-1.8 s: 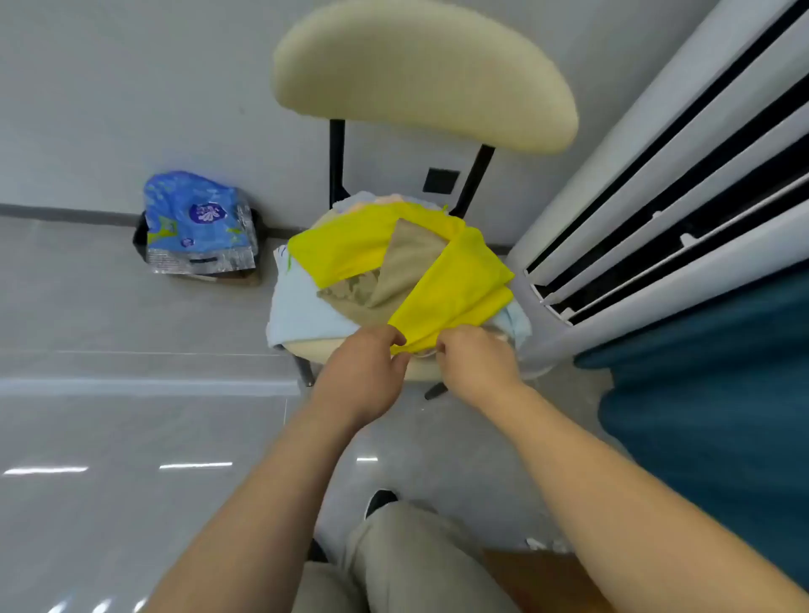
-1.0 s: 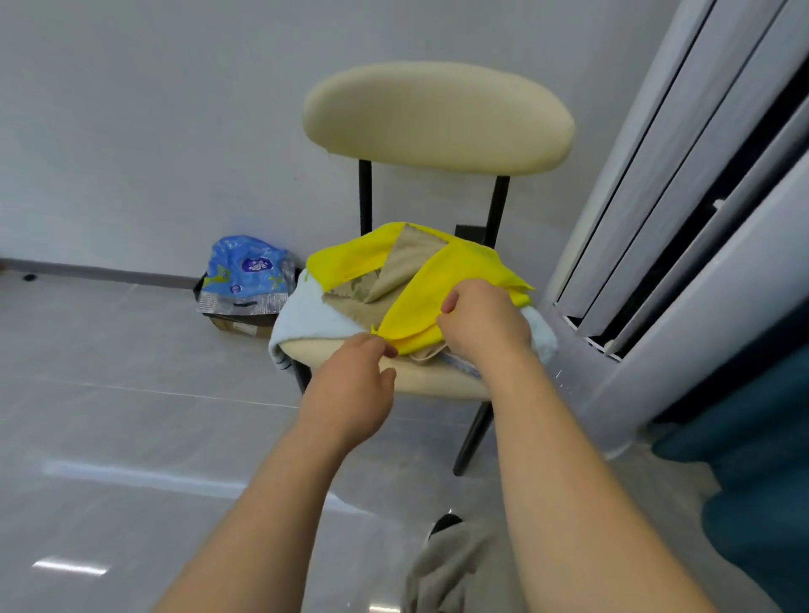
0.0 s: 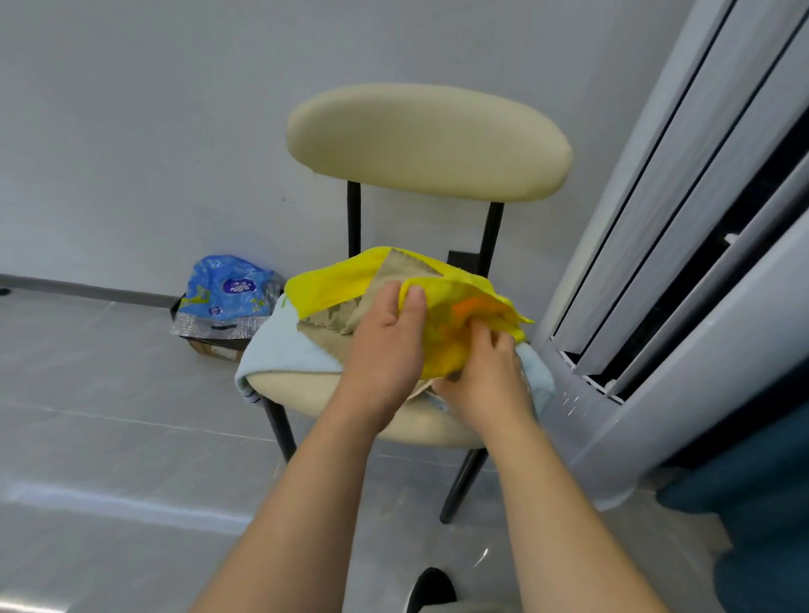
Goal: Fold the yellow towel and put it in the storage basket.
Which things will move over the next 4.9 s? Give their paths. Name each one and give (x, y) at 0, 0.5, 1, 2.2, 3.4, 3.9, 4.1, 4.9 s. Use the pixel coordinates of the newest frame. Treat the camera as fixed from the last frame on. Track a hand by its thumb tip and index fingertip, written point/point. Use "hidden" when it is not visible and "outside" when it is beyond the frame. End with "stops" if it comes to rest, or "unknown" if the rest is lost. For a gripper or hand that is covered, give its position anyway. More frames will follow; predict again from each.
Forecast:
yellow towel: (453, 321) (430, 250) (317, 311) (282, 430) (306, 464) (326, 480) (300, 475) (325, 512)
left hand: (422, 283)/(436, 300) (383, 246)/(409, 203) (187, 279)/(200, 233) (139, 348)/(127, 372) (229, 439)/(196, 385) (304, 417)/(306, 396) (254, 394)/(265, 387) (245, 383)/(255, 458)
right hand: (433, 373)/(466, 327) (460, 313)/(514, 259) (403, 330)/(400, 324) (342, 393)/(355, 403) (325, 377)/(353, 373) (316, 362)/(319, 388) (283, 399)/(300, 397) (266, 422)/(298, 447)

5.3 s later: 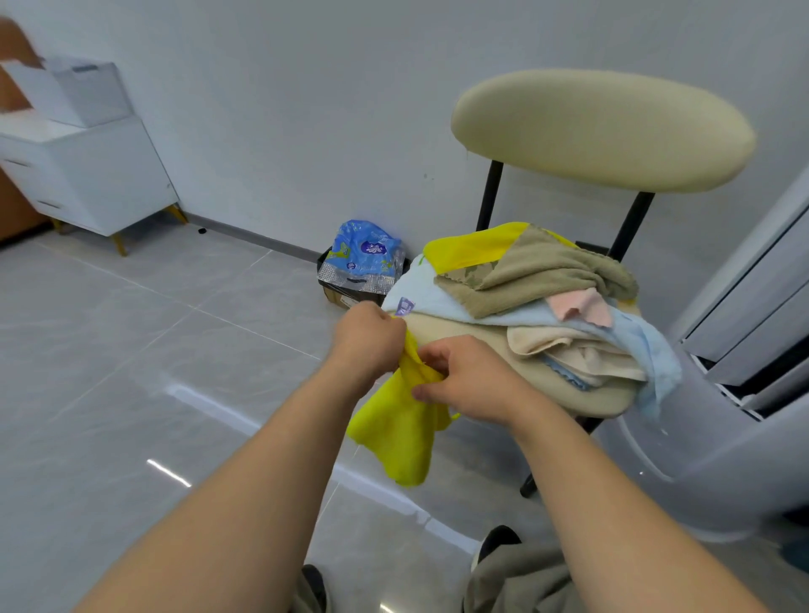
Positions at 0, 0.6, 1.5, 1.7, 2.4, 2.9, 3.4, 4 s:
yellow towel: (404, 417) (401, 382) (403, 404) (411, 394) (423, 390) (429, 384) (426, 401) (428, 401)
left hand: (397, 325)/(396, 336) (394, 312)/(375, 268) (357, 348)/(385, 262) (360, 346)/(394, 269) (400, 351)/(434, 314) (408, 353)/(445, 320) (409, 352)/(462, 334) (406, 355)/(459, 348)
right hand: (413, 396)/(418, 387) (403, 381)/(409, 384) (478, 382)/(463, 364) (479, 353)/(460, 344) (454, 311)/(449, 302) (466, 306)/(463, 302) (467, 317)/(467, 310) (465, 329)/(452, 300)

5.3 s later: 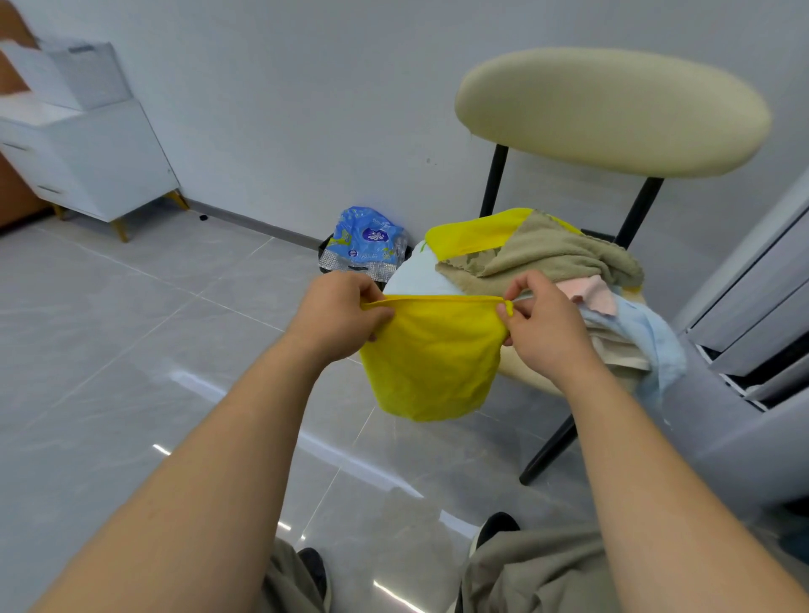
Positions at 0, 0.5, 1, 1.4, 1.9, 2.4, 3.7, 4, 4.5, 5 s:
yellow towel: (434, 351) (426, 359) (425, 358) (433, 361) (435, 392) (437, 376) (427, 393) (421, 394) (425, 383) (422, 375)
left hand: (388, 308)/(383, 310) (376, 307)/(385, 300) (374, 302)/(370, 303) (346, 330)/(358, 327) (410, 320)/(424, 318) (427, 314)/(435, 309) (423, 336)/(431, 339) (407, 337)/(442, 327) (449, 342)/(418, 332) (432, 323)/(429, 317)
right hand: (500, 304)/(509, 302) (502, 306)/(513, 306) (496, 305)/(493, 295) (477, 298)/(465, 296) (445, 349)/(444, 336) (447, 357)/(457, 346) (451, 346)/(449, 351) (447, 346)/(452, 354) (442, 343)/(449, 351) (472, 361)/(455, 342)

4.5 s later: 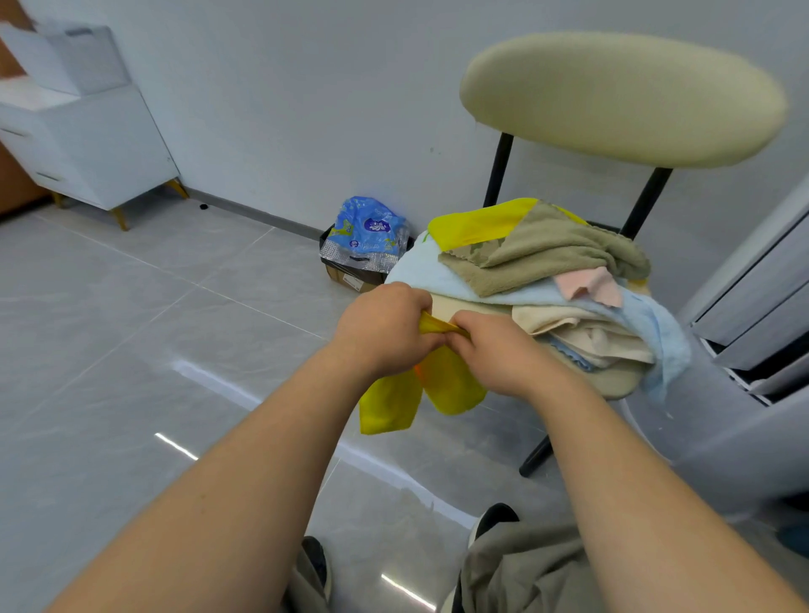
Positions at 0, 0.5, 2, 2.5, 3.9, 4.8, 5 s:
yellow towel: (427, 374) (424, 366) (415, 346) (448, 347) (441, 302) (425, 354) (411, 353)
left hand: (452, 332)/(421, 322) (435, 313)/(432, 307) (398, 313)/(375, 329) (373, 330)/(367, 307) (332, 225)/(336, 236) (399, 272)/(395, 288) (425, 282)/(416, 292)
right hand: (445, 334)/(452, 342) (475, 352)/(458, 332) (497, 293)/(499, 300) (536, 250)/(538, 254) (578, 241)/(570, 248) (468, 312)/(453, 303) (455, 335)/(437, 318)

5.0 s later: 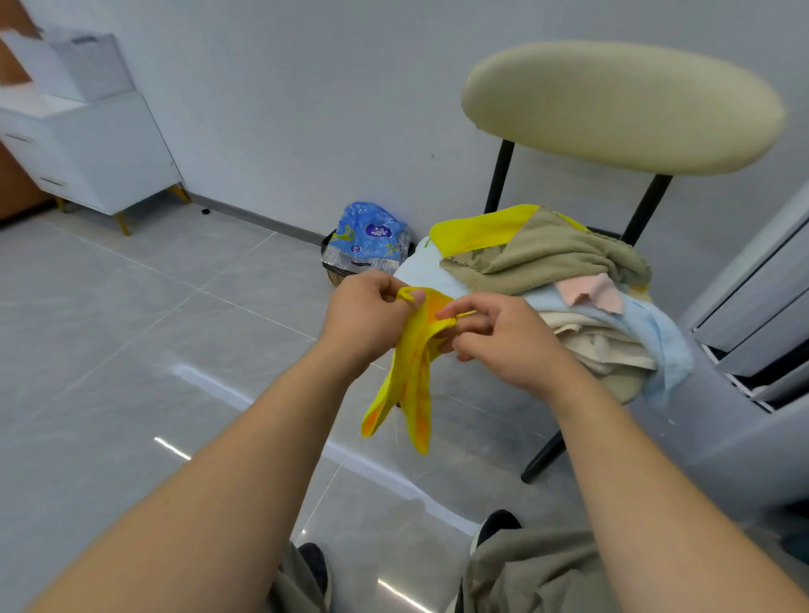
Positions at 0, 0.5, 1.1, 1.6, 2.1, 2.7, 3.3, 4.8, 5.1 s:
yellow towel: (413, 359) (441, 374) (432, 379) (435, 378) (440, 377) (450, 352) (444, 331) (442, 306) (449, 315)
left hand: (428, 289)/(418, 298) (435, 309)/(447, 306) (440, 312)/(442, 320) (434, 316)/(436, 317) (444, 344)/(429, 314) (403, 347)/(413, 331) (377, 327)/(389, 309) (378, 250)/(367, 253) (397, 266)/(394, 285)
right hand: (457, 342)/(439, 324) (444, 317)/(450, 308) (440, 321)/(451, 303) (442, 321)/(444, 304) (449, 313)/(462, 307) (469, 293)/(478, 293) (498, 284)/(508, 290) (517, 263)/(517, 261) (524, 264)/(528, 265)

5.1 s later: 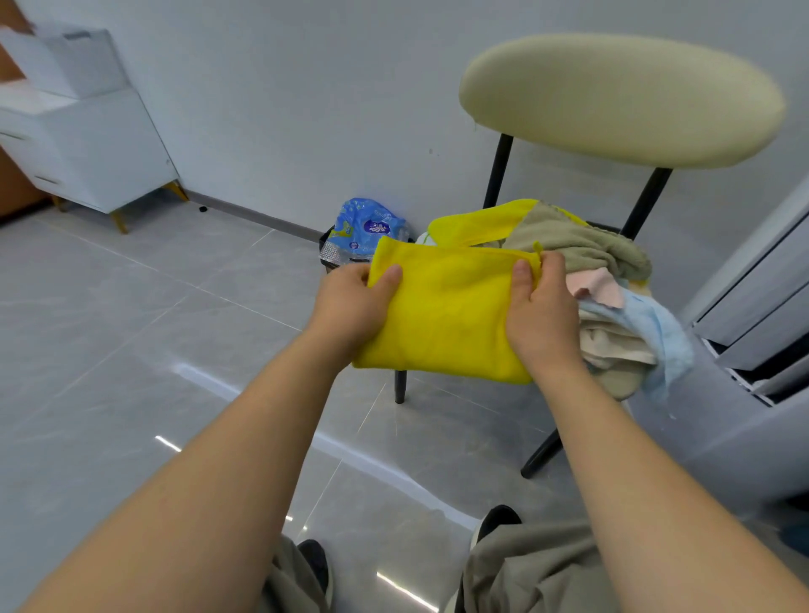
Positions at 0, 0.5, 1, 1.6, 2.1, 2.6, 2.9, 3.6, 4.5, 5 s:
yellow towel: (447, 311) (448, 301) (443, 294) (438, 320) (447, 275) (448, 282) (449, 286) (449, 319) (447, 303) (427, 315)
left hand: (395, 262)/(393, 281) (384, 254)/(371, 268) (383, 253)/(374, 267) (387, 288)/(377, 297) (379, 266)/(391, 257) (369, 257)/(377, 242) (366, 256)/(387, 252) (389, 297)/(387, 294) (395, 295)/(399, 291) (372, 308)/(380, 302)
right hand: (524, 258)/(527, 260) (508, 271)/(501, 275) (513, 261)/(513, 270) (488, 309)/(479, 310) (506, 287)/(495, 258) (515, 285)/(509, 262) (515, 287)/(512, 269) (509, 308)/(500, 297) (502, 282)/(499, 273) (477, 302)/(470, 302)

